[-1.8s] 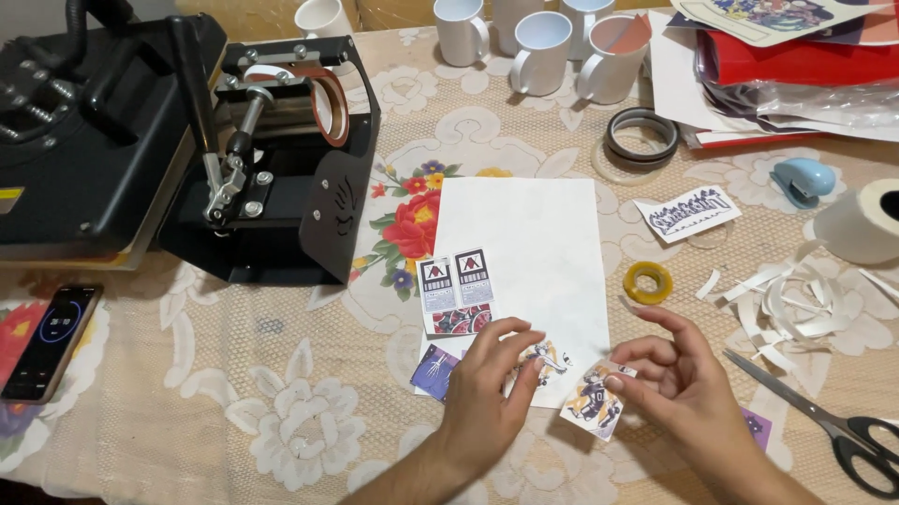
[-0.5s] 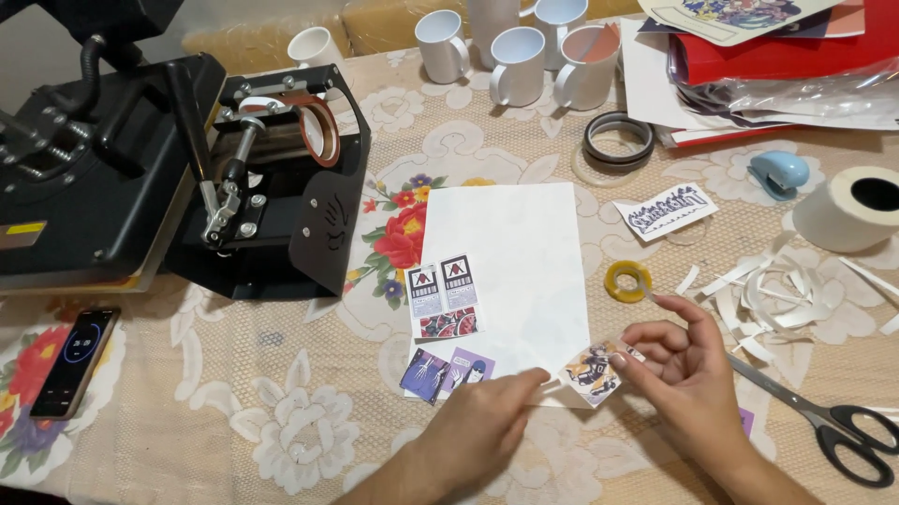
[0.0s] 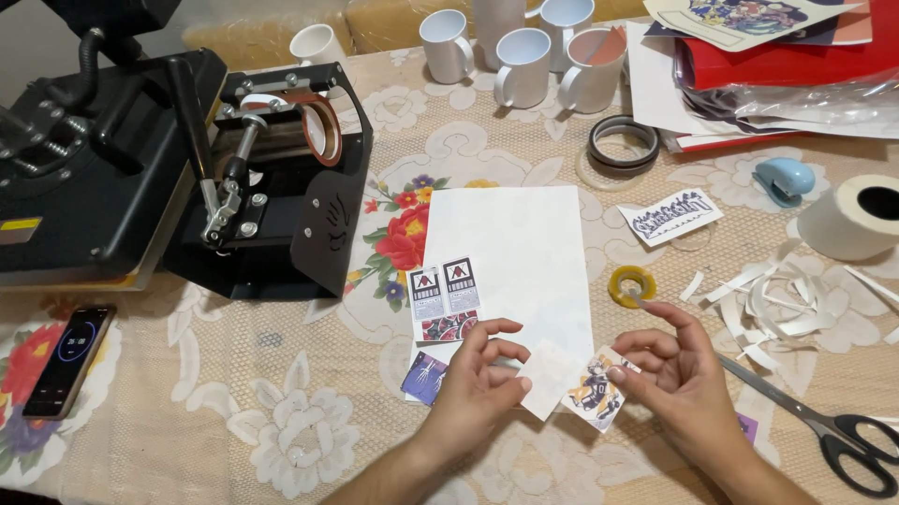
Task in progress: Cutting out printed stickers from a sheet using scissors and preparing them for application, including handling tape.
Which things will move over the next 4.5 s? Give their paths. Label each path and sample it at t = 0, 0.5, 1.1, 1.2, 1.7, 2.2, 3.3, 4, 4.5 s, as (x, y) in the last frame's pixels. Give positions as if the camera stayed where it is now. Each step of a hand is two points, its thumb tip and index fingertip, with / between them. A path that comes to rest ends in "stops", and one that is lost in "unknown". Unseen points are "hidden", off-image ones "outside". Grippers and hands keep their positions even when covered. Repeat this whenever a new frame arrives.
orange and navy character sticker: (545, 382) (542, 376) (550, 408) (547, 403) (545, 397) (546, 397) (559, 393) (551, 391) (552, 386)
orange and navy character sticker: (600, 390) (599, 397) (580, 432) (576, 424) (568, 405) (571, 399) (589, 394) (575, 401) (575, 401)
small clear tape strip: (632, 296) (618, 326) (566, 364) (578, 328) (587, 331) (584, 331) (581, 327) (582, 361) (593, 341)
left hand: (528, 383)/(519, 333) (535, 372)/(532, 359) (575, 439)/(567, 394) (572, 431)/(560, 386) (563, 420)/(551, 368) (563, 417)/(546, 362) (547, 401)/(551, 393) (552, 421)/(549, 376) (566, 386)/(562, 370)
right hand: (617, 375)/(642, 307) (619, 397)/(631, 336) (596, 400)/(575, 371) (592, 387)/(583, 336) (580, 401)/(599, 343) (577, 395)/(595, 340) (573, 384)/(591, 329) (593, 396)/(597, 365) (583, 405)/(608, 351)

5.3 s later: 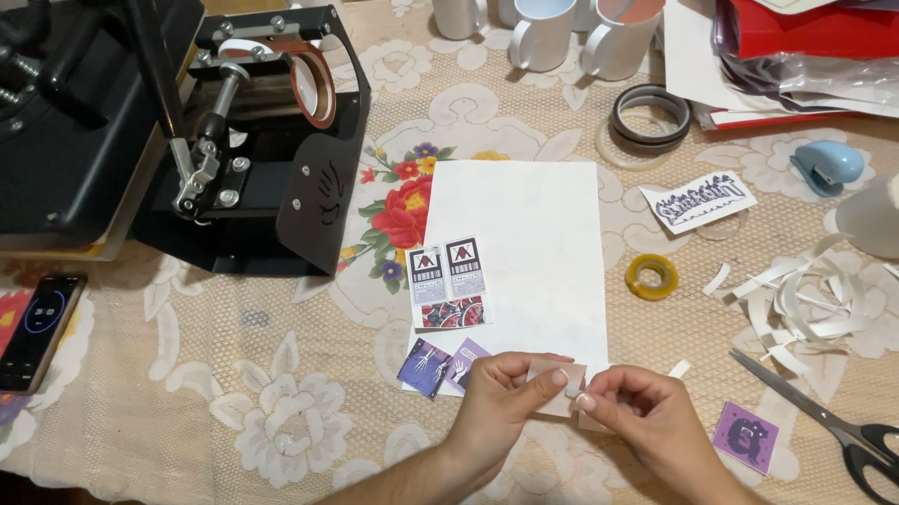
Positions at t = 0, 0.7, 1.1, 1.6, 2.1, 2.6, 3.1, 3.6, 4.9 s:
orange and navy character sticker: (555, 387) (563, 387) (576, 389) (548, 384) (544, 387) (544, 388) (540, 385) stops
orange and navy character sticker: (594, 422) (594, 422) (594, 422) (594, 422) (594, 422) (603, 411) (603, 428) (603, 432) (564, 378)
small clear tape strip: (577, 391) (599, 372) (591, 380) (580, 392) (575, 391) (574, 391) (572, 390) (571, 389) hidden
left hand: (568, 373)/(574, 364) (578, 395)/(569, 346) (546, 409)/(556, 350) (557, 374)/(553, 354) (560, 371)/(558, 361) (558, 371)/(558, 363) (554, 367)/(556, 361) (552, 367)/(556, 356) (549, 361)/(556, 374)
right hand: (581, 401)/(586, 402) (584, 393)/(603, 344) (613, 400)/(625, 375) (607, 398)/(622, 342) (600, 429)/(620, 363) (606, 427)/(628, 389) (604, 447)/(609, 405) (653, 401)/(629, 421) (600, 401)/(616, 337)

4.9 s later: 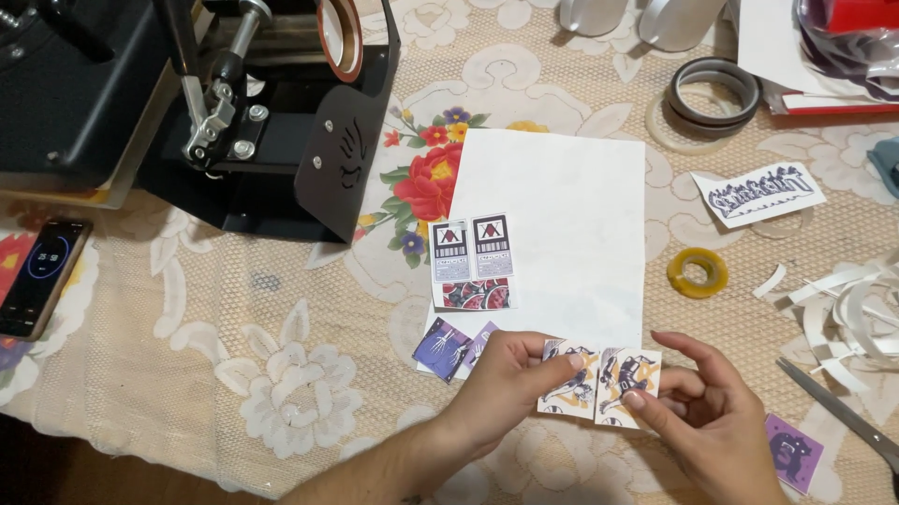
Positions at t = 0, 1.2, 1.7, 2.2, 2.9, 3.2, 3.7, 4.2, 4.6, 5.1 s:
orange and navy character sticker: (627, 389) (635, 388) (640, 398) (636, 397) (638, 395) (641, 396) (642, 396) (646, 395) stops
left hand: (584, 358)/(590, 372) (595, 377)/(598, 378) (597, 381)/(595, 386) (597, 383)/(600, 380) (599, 385)/(601, 382) (600, 387)/(604, 382) (601, 387)/(606, 382) (610, 403)/(614, 371) (607, 411)/(600, 353) (608, 412)/(601, 353)

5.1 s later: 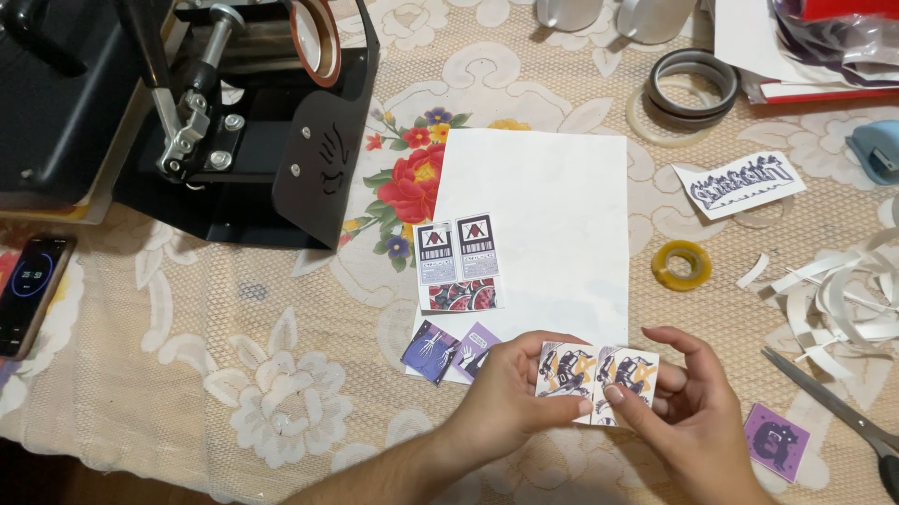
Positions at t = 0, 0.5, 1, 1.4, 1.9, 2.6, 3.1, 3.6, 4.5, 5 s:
orange and navy character sticker: (566, 382) (569, 385) (569, 388) (559, 378) (544, 367) (545, 376) (568, 373) (576, 387) (562, 365) (563, 368)
orange and navy character sticker: (625, 387) (628, 388) (628, 389) (621, 384) (609, 373) (608, 387) (617, 357) (632, 416) (607, 371) (609, 373)
left hand: (594, 409)/(587, 350) (597, 412)/(590, 356) (599, 408)/(591, 356) (592, 396)/(580, 343) (587, 383)/(572, 332) (595, 392)/(584, 350) (593, 396)/(584, 347) (589, 492)/(582, 456) (576, 413)/(605, 379) (575, 415)/(606, 384)
right hand: (616, 394)/(646, 337) (615, 397)/(651, 342) (613, 400)/(652, 349) (611, 407)/(651, 348) (595, 407)/(589, 397) (584, 421)/(576, 394) (611, 386)/(609, 379) (611, 359)/(565, 309) (639, 417)/(630, 401) (640, 426)/(624, 403)

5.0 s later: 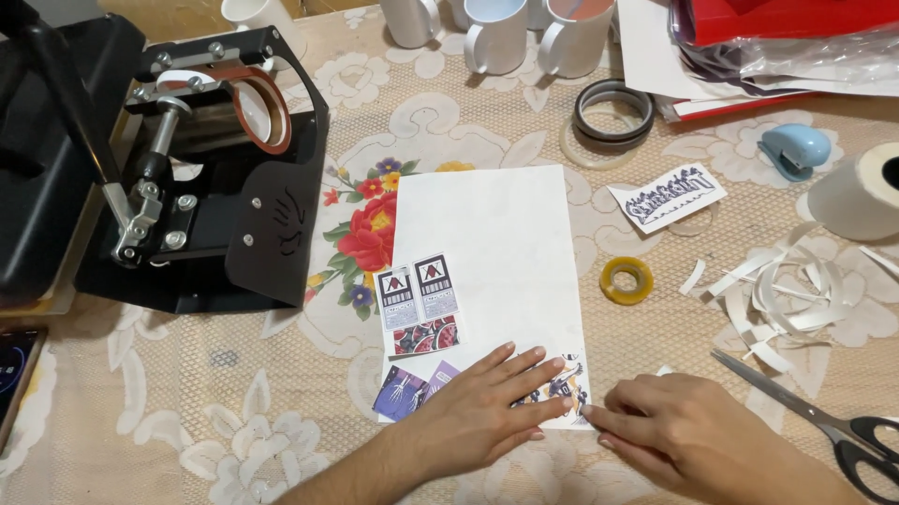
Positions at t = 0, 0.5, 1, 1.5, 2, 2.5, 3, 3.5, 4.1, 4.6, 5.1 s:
red and black barcode sticker set: (419, 307) (419, 307) (419, 307) (419, 307) (419, 307) (419, 307) (419, 307) (419, 307) (426, 311) (431, 291) (705, 224)
left hand: (542, 437)/(567, 402) (542, 438)/(569, 406) (542, 443)/(569, 406) (522, 429)/(526, 418) (522, 428)/(524, 419) (523, 426)/(525, 418) (519, 430)/(529, 419) (429, 354)/(459, 338) (399, 308)/(372, 285) (404, 269)/(381, 282) (661, 228)/(648, 241)
right hand: (601, 440)/(585, 419) (600, 442)/(587, 421) (602, 443)/(589, 423) (601, 445)/(588, 421) (599, 445)/(587, 419) (600, 444)/(591, 423) (583, 412)/(579, 385) (599, 416)/(600, 371) (707, 349)/(703, 332) (715, 457)/(711, 433) (699, 481)/(697, 457)

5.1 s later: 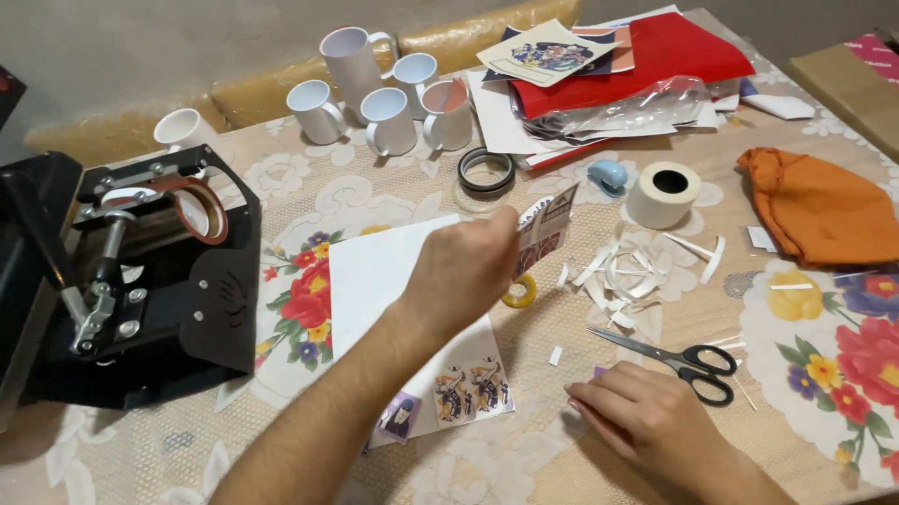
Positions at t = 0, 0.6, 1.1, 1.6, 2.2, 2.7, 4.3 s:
small white tape piece: (555, 355) (555, 355) (517, 344) (452, 326) (410, 373) (441, 351) (427, 334)
left hand: (506, 237)/(498, 246) (507, 241)/(496, 218) (556, 375)/(531, 387) (436, 342)/(436, 322) (384, 387)/(383, 378) (410, 356)/(407, 344) (391, 360)/(394, 337)
right hand: (577, 408)/(573, 393) (716, 385)/(682, 342) (715, 380)/(680, 348) (543, 382)/(526, 332) (431, 386)/(422, 384) (463, 362)/(458, 356) (451, 349)/(453, 350)

